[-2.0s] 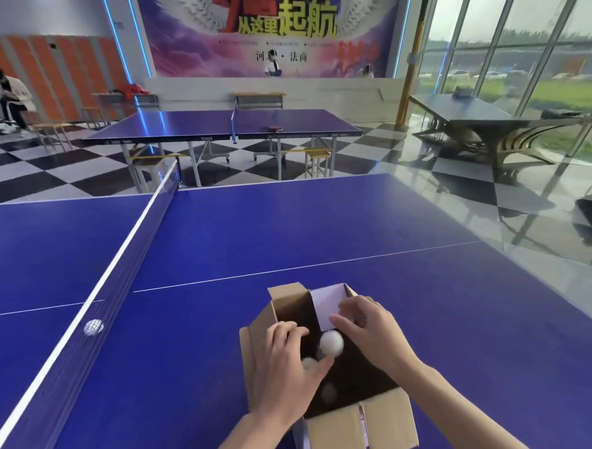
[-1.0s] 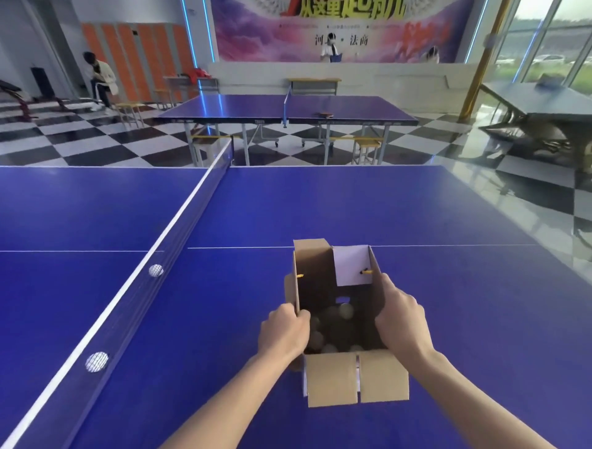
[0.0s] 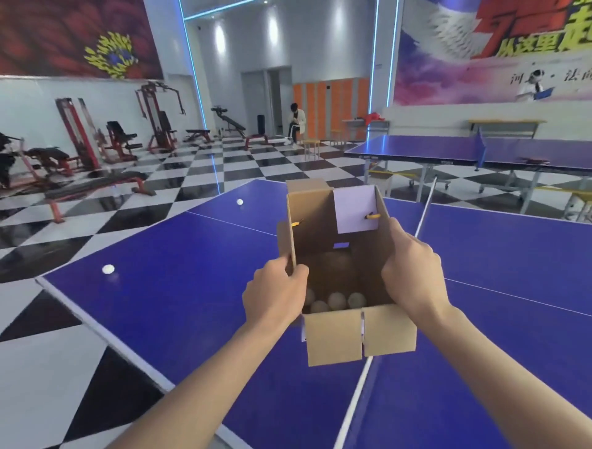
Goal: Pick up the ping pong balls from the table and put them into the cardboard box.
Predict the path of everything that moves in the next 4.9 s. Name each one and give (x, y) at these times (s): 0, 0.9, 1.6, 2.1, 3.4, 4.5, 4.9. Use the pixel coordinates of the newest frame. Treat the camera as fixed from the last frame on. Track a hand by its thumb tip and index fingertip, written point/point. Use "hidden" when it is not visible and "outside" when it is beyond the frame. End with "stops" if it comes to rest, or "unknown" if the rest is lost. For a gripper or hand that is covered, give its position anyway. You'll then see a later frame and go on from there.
cardboard box: (344, 273) (229, 290) (250, 270) (264, 273) stops
white ping pong ball: (367, 340) (367, 340) (367, 340) (367, 340) (332, 256) hidden hidden
left hand: (297, 260)/(295, 281) (197, 278)/(194, 290) (232, 248)/(228, 254) (246, 246)/(246, 246) (257, 242)/(262, 237) (252, 244)/(260, 240) (250, 244)/(258, 241)
right hand: (403, 253)/(387, 216) (261, 274)/(258, 245) (271, 261)/(276, 243) (284, 256)/(291, 247) (331, 253)/(338, 251) (351, 263)/(366, 261) (372, 278)/(383, 266)

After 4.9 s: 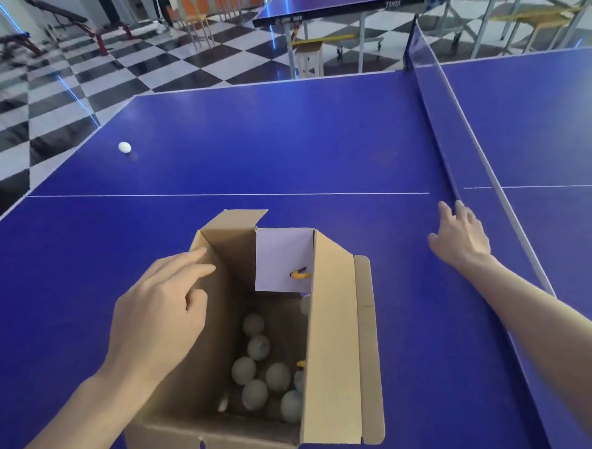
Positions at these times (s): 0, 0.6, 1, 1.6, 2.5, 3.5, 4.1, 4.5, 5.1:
cardboard box: (264, 343) (264, 343) (264, 343) (264, 343) (264, 343) (238, 351) (61, 391) outside outside
white ping pong ball: (454, 229) (448, 236) (444, 240) (410, 201) (293, 267) hidden hidden hidden hidden
left hand: (191, 293)/(210, 273) (189, 292)/(210, 273) (187, 288)/(209, 268) (192, 283)/(211, 256) (204, 268)/(190, 238) (165, 304)/(162, 277) outside outside outside
right hand: (436, 234)/(447, 205) (453, 241)/(453, 228) (451, 248)/(448, 236) (398, 200)/(416, 192) (273, 276)/(285, 243) (280, 270)/(283, 287) (103, 326)/(111, 329) outside outside

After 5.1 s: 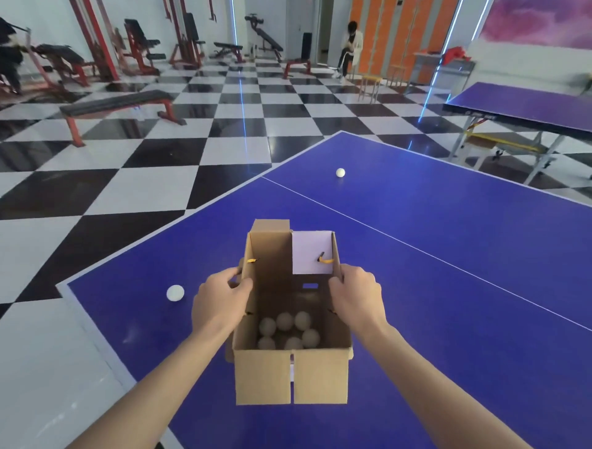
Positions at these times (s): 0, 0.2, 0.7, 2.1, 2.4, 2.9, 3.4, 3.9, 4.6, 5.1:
cardboard box: (291, 315) (286, 306) (263, 299) (263, 299) (263, 299) (263, 299) (263, 299) (263, 299) (130, 292) outside
white ping pong ball: (175, 293) (175, 293) (175, 293) (181, 297) (183, 233) (248, 240) (267, 276) hidden hidden hidden
left hand: (249, 273)/(246, 270) (240, 266)/(242, 274) (196, 254)/(203, 263) (182, 285)/(179, 295) (174, 215)/(183, 230) (259, 244)/(251, 228) (274, 283)/(272, 260) (252, 268)/(251, 252) (73, 260)/(47, 225) outside
right hand: (341, 278)/(333, 288) (330, 268)/(322, 278) (313, 254)/(312, 256) (311, 257)/(315, 253) (311, 256)/(314, 255) (311, 260)/(314, 257) (311, 264)/(309, 259) (306, 260)/(299, 273) (180, 227)/(177, 245) (39, 190)/(32, 212)

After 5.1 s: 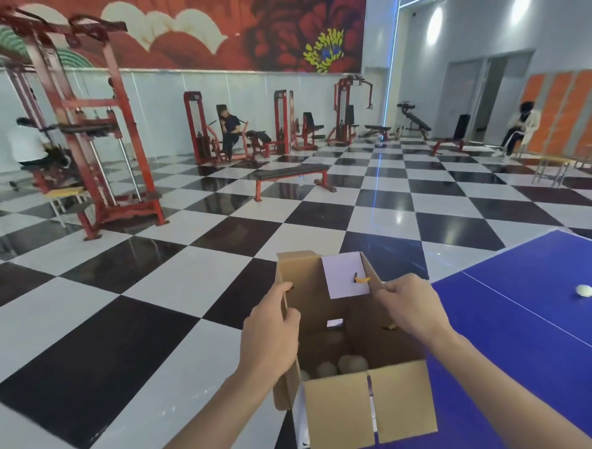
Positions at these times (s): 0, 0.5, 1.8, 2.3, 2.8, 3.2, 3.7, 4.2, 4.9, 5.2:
cardboard box: (350, 350) (274, 265) (299, 205) (342, 205) (422, 214) (487, 231) (559, 267) (580, 299) stops
left hand: (291, 303)/(292, 277) (237, 233)/(244, 221) (299, 187)/(303, 183) (349, 188)/(349, 181) (431, 192)/(437, 191) (508, 212)/(519, 211) outside outside outside (586, 296)/outside
right hand: (379, 289)/(382, 313) (313, 232)/(310, 243) (331, 196)/(322, 205) (376, 204)/(365, 208) (459, 213)/(452, 216) (525, 235)/(513, 236) outside/(579, 275) outside outside outside

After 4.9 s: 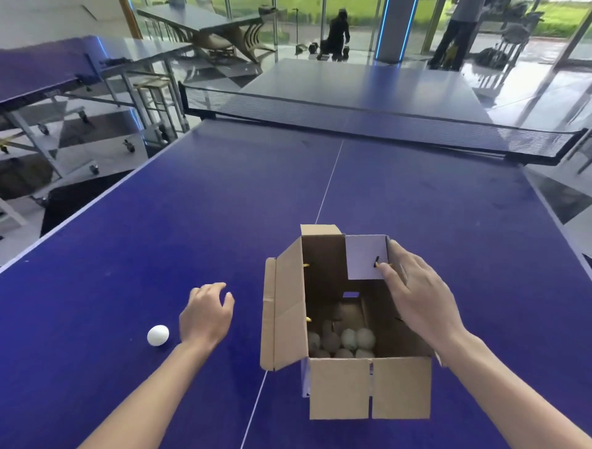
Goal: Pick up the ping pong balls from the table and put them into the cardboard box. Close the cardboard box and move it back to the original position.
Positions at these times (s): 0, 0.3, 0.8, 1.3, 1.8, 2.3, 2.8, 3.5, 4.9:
cardboard box: (350, 324) (350, 324) (350, 324) (350, 324) (350, 324) (350, 324) (350, 320) (348, 332) (349, 361)
white ping pong ball: (158, 335) (175, 323) (210, 297) (263, 259) (342, 284) hidden hidden hidden hidden
left hand: (225, 290)/(221, 281) (179, 330)/(171, 307) (178, 333)/(180, 321) (285, 259)/(274, 245) (363, 289)/(353, 265) (316, 247)/(297, 227) (316, 231)/(314, 216) (306, 283)/(328, 264) (345, 437)/(353, 380)
right hand: (384, 261)/(391, 236) (355, 279)/(381, 242) (343, 283)/(371, 243) (398, 275)/(395, 258) (394, 276)/(396, 251) (397, 288)/(396, 251) (407, 301)/(409, 259) (372, 436)/(369, 355) (401, 355)/(419, 357)

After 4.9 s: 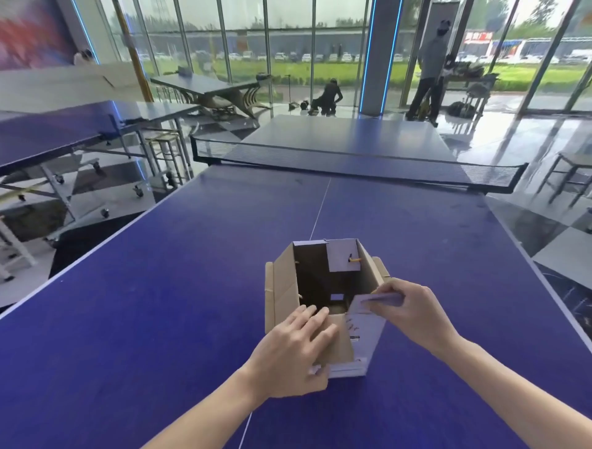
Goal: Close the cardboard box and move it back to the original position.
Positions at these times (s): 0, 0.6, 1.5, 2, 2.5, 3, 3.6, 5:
cardboard box: (328, 315) (332, 299) (337, 297) (326, 295) (327, 297) stops
left hand: (328, 367)/(333, 330) (321, 290)/(316, 251) (320, 286)/(322, 259) (318, 283)/(318, 261) (315, 283)/(316, 264) (311, 283)/(316, 266) (309, 283)/(314, 268) (257, 264)/(262, 271)
right hand: (363, 304)/(373, 303) (355, 290)/(375, 264) (392, 277)/(419, 241) (333, 273)/(350, 247) (344, 282)/(345, 254) (350, 320)/(349, 287) (332, 257)/(348, 245) (348, 266)/(367, 252)

